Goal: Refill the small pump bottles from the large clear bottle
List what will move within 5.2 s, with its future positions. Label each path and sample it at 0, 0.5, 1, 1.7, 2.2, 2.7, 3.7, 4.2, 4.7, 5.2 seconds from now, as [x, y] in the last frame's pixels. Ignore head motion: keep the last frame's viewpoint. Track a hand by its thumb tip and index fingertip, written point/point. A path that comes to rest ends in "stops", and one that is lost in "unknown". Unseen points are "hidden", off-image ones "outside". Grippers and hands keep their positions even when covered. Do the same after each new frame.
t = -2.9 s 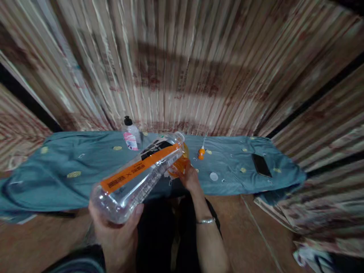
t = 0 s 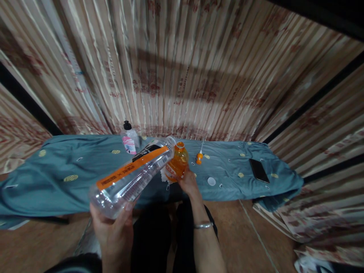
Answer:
left hand: [136, 194]/[109, 181] [132, 199]/[109, 180] [139, 196]/[119, 185] [140, 200]/[112, 187] [141, 202]/[104, 186] [141, 200]/[105, 185] unknown

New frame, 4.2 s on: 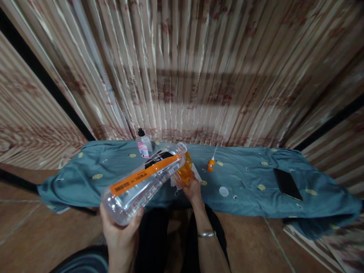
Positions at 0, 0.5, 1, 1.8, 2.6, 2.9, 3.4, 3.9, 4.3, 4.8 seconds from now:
left hand: [141, 204]/[112, 189] [142, 203]/[116, 188] [146, 199]/[121, 186] [147, 204]/[116, 186] [147, 203]/[115, 188] [147, 203]/[113, 188] stops

